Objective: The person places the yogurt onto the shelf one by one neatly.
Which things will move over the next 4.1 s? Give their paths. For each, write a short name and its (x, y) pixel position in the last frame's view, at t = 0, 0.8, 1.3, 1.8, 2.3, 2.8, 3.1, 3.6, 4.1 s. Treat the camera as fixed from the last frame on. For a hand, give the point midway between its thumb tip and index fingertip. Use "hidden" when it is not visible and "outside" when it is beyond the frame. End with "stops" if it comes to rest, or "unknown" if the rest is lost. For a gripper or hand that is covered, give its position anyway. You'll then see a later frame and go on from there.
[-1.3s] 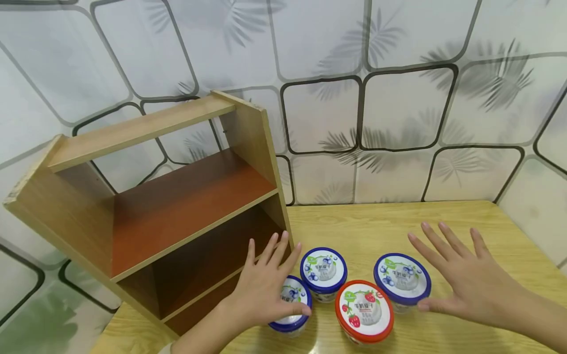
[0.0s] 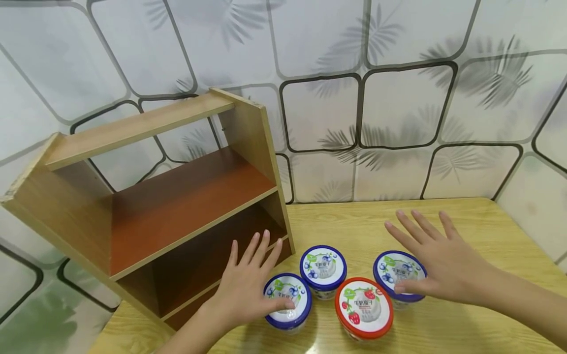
left hand: (287, 269) (278, 267) (273, 271) (262, 272) (257, 279) (247, 280) (241, 279) (230, 281) (213, 280)
right hand: (389, 254) (368, 247) (360, 241) (352, 241) (343, 240) (332, 233) (325, 234) (318, 229) (309, 223)

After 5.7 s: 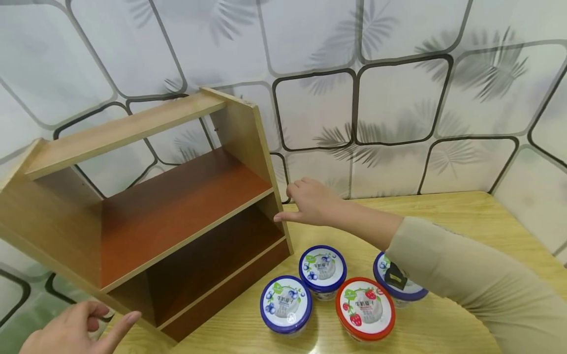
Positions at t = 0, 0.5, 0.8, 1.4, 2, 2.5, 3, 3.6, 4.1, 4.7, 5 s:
small wooden shelf: (164, 215) (164, 215) (164, 215) (164, 215) (165, 213) (166, 214) (165, 214) (166, 215) (168, 213) (177, 211) (181, 208)
right hand: (284, 209) (281, 203) (278, 201) (275, 197) (274, 190) (273, 186) (274, 188) (273, 188) (277, 191) (287, 194) (290, 195)

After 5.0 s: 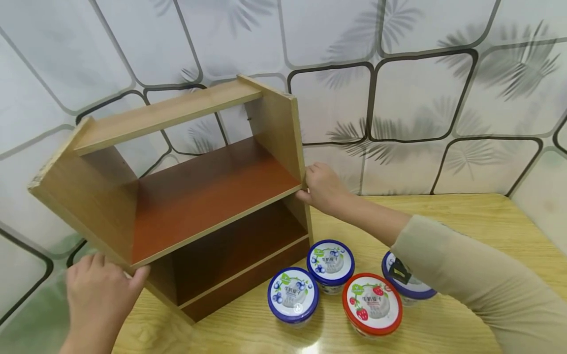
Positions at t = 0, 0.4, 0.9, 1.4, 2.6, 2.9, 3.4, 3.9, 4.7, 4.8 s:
small wooden shelf: (196, 198) (203, 195) (209, 193) (217, 189) (229, 186) (231, 186) (234, 185) (242, 184) stops
left hand: (127, 278) (134, 271) (138, 264) (145, 253) (158, 246) (158, 245) (163, 236) (171, 230) (173, 227) (173, 226)
right hand: (302, 189) (308, 191) (311, 192) (316, 193) (326, 194) (326, 195) (329, 194) (336, 195) stops

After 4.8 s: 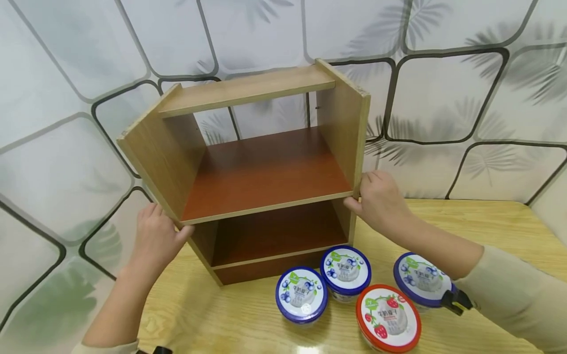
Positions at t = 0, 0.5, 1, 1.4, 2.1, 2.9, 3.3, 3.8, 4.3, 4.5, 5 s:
small wooden shelf: (257, 179) (257, 179) (267, 178) (286, 176) (310, 174) (339, 171) (353, 170) (360, 170) (363, 170) stops
left hand: (185, 219) (184, 219) (193, 216) (211, 210) (230, 202) (254, 198) (265, 195) (270, 194) (274, 194) stops
right hand: (353, 195) (353, 195) (361, 195) (379, 197) (406, 203) (437, 207) (455, 209) (463, 211) (466, 208) (467, 201) (472, 208)

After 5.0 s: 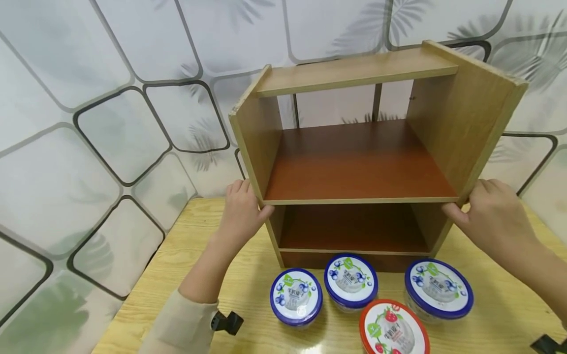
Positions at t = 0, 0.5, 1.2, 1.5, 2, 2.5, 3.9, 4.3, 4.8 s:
right hand: (458, 204) (462, 205) (462, 223) (462, 240) (459, 277) (447, 305) (444, 316) (443, 329) (449, 332)

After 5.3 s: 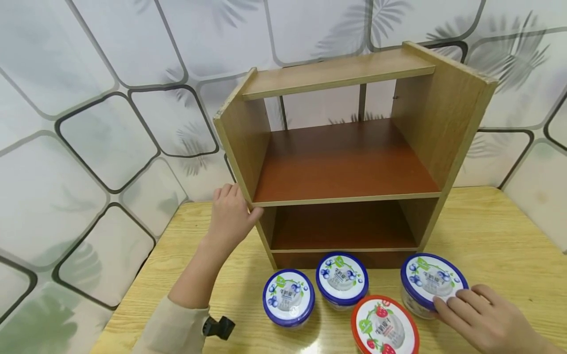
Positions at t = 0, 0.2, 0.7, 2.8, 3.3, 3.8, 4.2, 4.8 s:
blue-lidded blueberry yogurt cup: (433, 285) (434, 282) (431, 275) hidden hidden (314, 191) (299, 178) (291, 173)
right hand: (438, 325) (441, 317) (443, 300) unknown

